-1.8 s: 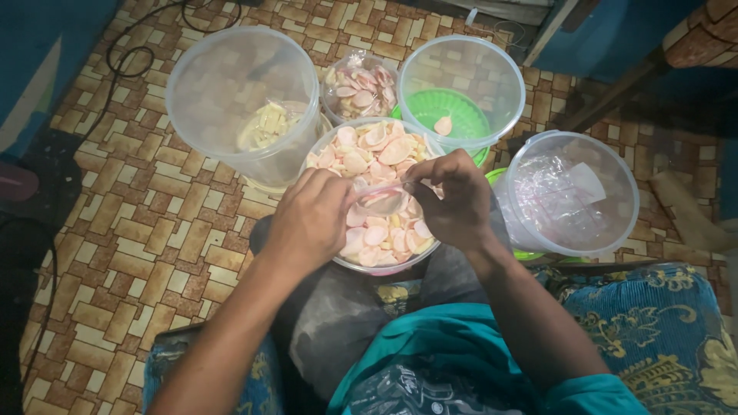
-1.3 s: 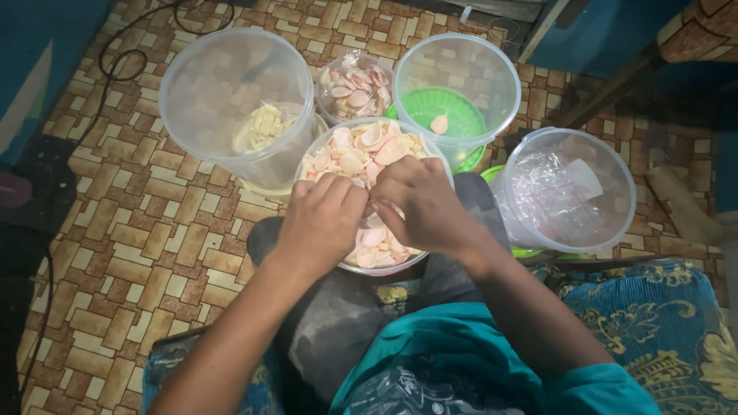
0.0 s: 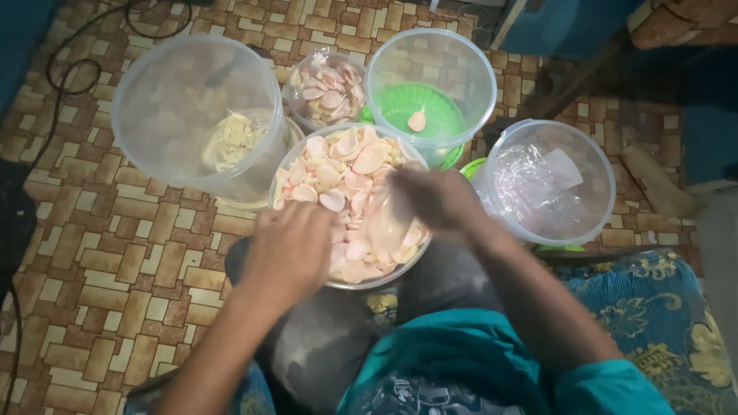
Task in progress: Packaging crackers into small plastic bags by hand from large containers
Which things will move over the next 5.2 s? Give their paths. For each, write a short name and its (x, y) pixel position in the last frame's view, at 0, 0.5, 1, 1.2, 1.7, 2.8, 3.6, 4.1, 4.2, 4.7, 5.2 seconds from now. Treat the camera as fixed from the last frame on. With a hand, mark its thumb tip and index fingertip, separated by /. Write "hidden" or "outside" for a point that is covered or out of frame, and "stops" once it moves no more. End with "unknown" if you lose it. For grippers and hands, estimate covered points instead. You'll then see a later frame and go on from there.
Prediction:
small clear bag of pink crackers: (386, 219) (428, 113) (426, 119) stops
left hand: (327, 234)/(331, 226) (277, 236)/(281, 216) (280, 264)/(276, 234) (279, 262)/(277, 228) (286, 262)/(284, 231) (413, 246)/(428, 221) (566, 238)/(565, 166) (554, 199)/(552, 173) (540, 193)/(539, 185) (525, 175)/(523, 169) (536, 179)/(525, 179)
right hand: (399, 175)/(403, 189) (450, 99)/(441, 104) (436, 163)/(420, 148) (435, 178)/(425, 171) (404, 111)/(398, 116) (560, 215)/(559, 191) (629, 185)/(598, 161) (610, 170)/(604, 156) (605, 176)/(601, 154) (607, 171)/(603, 165) (586, 181)/(596, 136)

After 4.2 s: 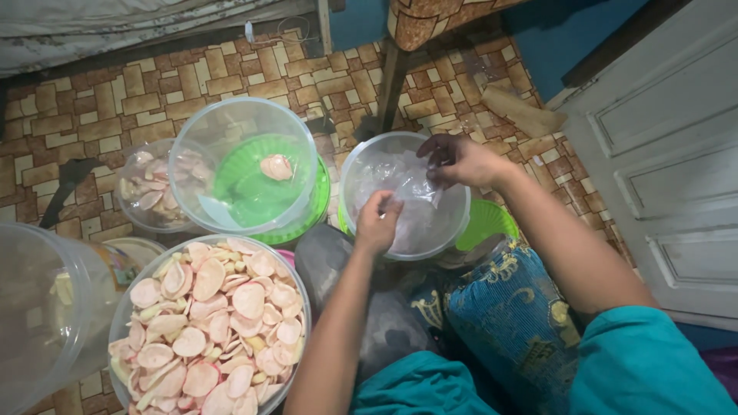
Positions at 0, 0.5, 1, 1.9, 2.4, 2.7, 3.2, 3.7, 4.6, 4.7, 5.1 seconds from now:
left hand: (399, 202)/(396, 194) (377, 194)/(371, 190) (386, 195)/(376, 202) (382, 189)/(370, 209) (387, 185)/(367, 203) (386, 185)/(366, 201) (372, 184)/(355, 201) (382, 184)/(365, 201) (384, 203)/(369, 205) (389, 212)/(377, 211) (388, 235)/(399, 223)
right hand: (432, 177)/(421, 155) (432, 170)/(430, 161) (416, 192)/(411, 139) (425, 185)/(425, 184) (436, 200)/(407, 165) (429, 202)/(423, 196) (429, 187)/(421, 164) (418, 199)/(417, 187) (439, 170)/(424, 148) (408, 157)/(389, 131) (354, 179)/(356, 174)

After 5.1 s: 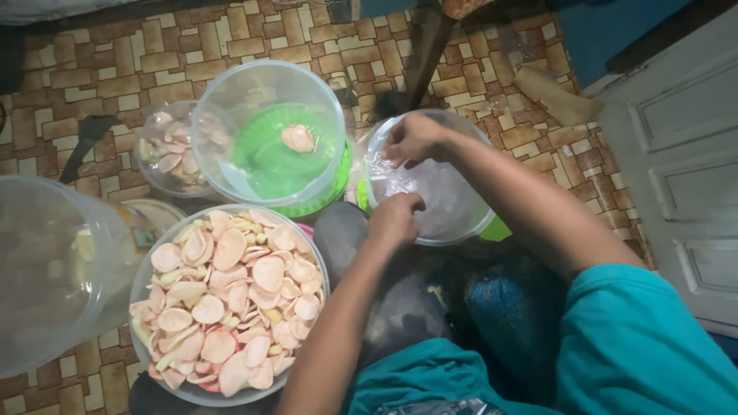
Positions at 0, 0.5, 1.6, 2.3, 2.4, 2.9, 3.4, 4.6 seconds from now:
small clear zip bag: (390, 171) (444, 131) (250, 320) outside outside (152, 403) outside (149, 406)
left hand: (411, 219)/(422, 207) (409, 218)/(408, 212) (228, 331)/(189, 310) (125, 408)/outside outside (118, 414)/(120, 401) outside/(73, 404) (182, 413)/(121, 390)
right hand: (382, 157)/(384, 153) (478, 147)/(457, 115) (295, 328)/(288, 283) (166, 397)/(163, 396) (158, 389)/(157, 391) (150, 365)/(157, 372) outside (152, 403)/(140, 406)

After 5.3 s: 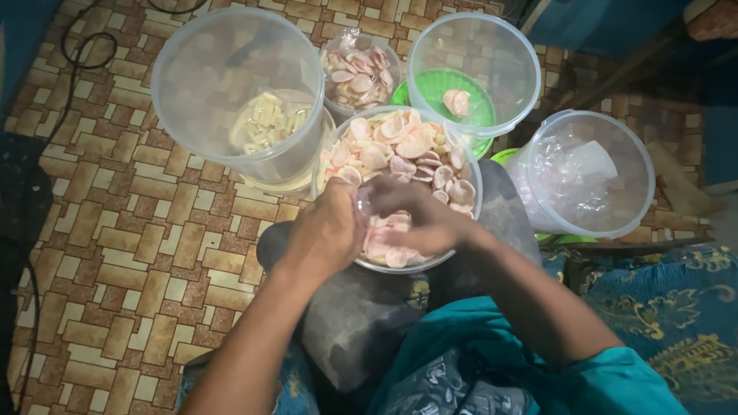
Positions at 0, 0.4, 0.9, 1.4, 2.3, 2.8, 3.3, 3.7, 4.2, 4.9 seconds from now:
small clear zip bag: (361, 211) (342, 195) (345, 222) (337, 232) (354, 180) (351, 163) (358, 171) (358, 184) (358, 192) (346, 194)
round pink-edged cracker: hidden (410, 142) (394, 181) (369, 187) (331, 197) (327, 193) (324, 192) (331, 201) (332, 207) (336, 215)
round pale pink cracker: hidden hidden hidden hidden hidden hidden (426, 141) (394, 162) (387, 157) (355, 185)
left hand: (363, 215)/(350, 196) (365, 214)/(332, 185) (359, 242)/(370, 216) (353, 220)/(379, 201) (343, 202)/(348, 177) (334, 175)/(339, 160) (346, 190)/(341, 165) (356, 207)/(351, 176) (350, 207)/(351, 167) (346, 172)/(357, 153)
right hand: (371, 242)/(369, 225) (416, 154)/(420, 129) (407, 181)/(418, 173) (358, 211)/(363, 215) (371, 184)/(378, 188) (380, 217)/(374, 203) (437, 156)/(438, 143) (409, 164)/(407, 134) (406, 154)/(402, 141) (365, 195)/(360, 175)

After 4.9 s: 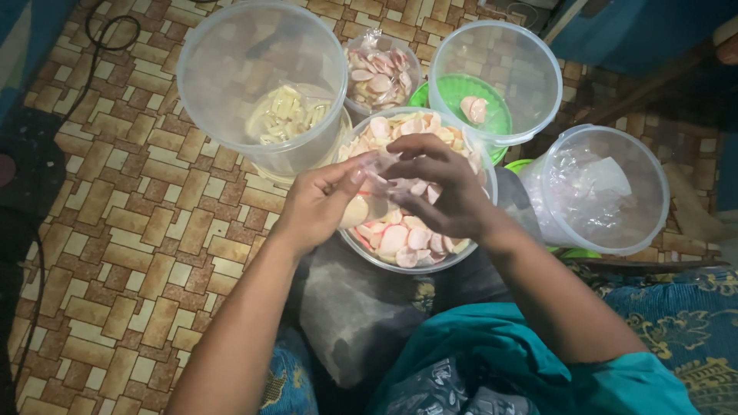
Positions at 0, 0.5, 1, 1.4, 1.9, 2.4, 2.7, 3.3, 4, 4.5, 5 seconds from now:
small clear zip bag: (367, 190) (366, 194) (369, 174) (364, 160) (375, 184) (375, 191) (375, 187) (376, 190) (363, 195) (365, 196) (375, 178)
round pink-edged cracker: (354, 211) (353, 217) (345, 188) (349, 187) (353, 204) (352, 201) (357, 213) (359, 218) (347, 220) (347, 226) (353, 195)
round pale pink cracker: (376, 182) (365, 181) (355, 180) (346, 171) (360, 187) (355, 186) hidden hidden hidden hidden hidden
large pale pink cracker: hidden hidden hidden hidden (422, 145) (397, 169) (394, 163) (394, 165) (374, 174) (373, 187) (387, 170)
left hand: (368, 168)/(380, 151) (369, 168)/(380, 152) (377, 192)/(372, 163) (370, 198)/(358, 147) (372, 218)/(373, 158) (374, 194)/(376, 167) (379, 189)/(372, 156) (371, 187)/(374, 158) (350, 160)/(359, 154) (360, 161)/(369, 151) (367, 204)/(371, 156)
right hand: (386, 192)/(383, 172) (380, 192)/(379, 191) (416, 174)/(413, 158) (399, 242)/(397, 231) (438, 150)/(445, 126) (416, 169)/(421, 140) (414, 156)/(419, 141) (410, 161)/(417, 146) (389, 200)/(394, 154) (389, 191)/(388, 159) (408, 160)/(404, 140)

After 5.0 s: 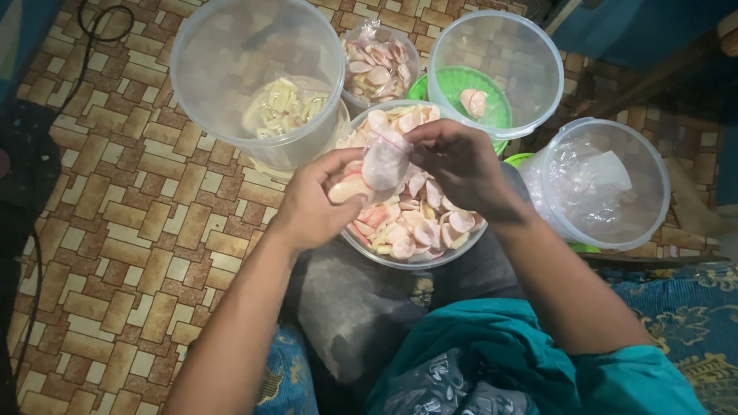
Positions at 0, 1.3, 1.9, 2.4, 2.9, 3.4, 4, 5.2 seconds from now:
small clear zip bag: (371, 173) (373, 153) (359, 162) (363, 162) (374, 159) (368, 156) (393, 146) (361, 162)
round pink-edged cracker: (349, 190) (359, 149) (353, 151) (356, 162) (365, 163) (363, 161) (396, 159) (356, 159)
large pale pink cracker: (384, 165) (393, 147) hidden hidden hidden hidden hidden hidden
left hand: (363, 199)/(367, 150) (359, 175)/(319, 116) (374, 180)/(320, 124) (398, 188)/(344, 141) (388, 184)/(347, 138) (383, 186)/(335, 146) (367, 174)/(347, 150) (366, 176)/(332, 115)
right hand: (405, 154)/(401, 134) (400, 158)/(405, 146) (382, 185)/(386, 182) (383, 185)/(384, 204) (402, 165)/(409, 158) (380, 210)/(380, 170) (368, 188)/(373, 187) (376, 200)/(380, 199)

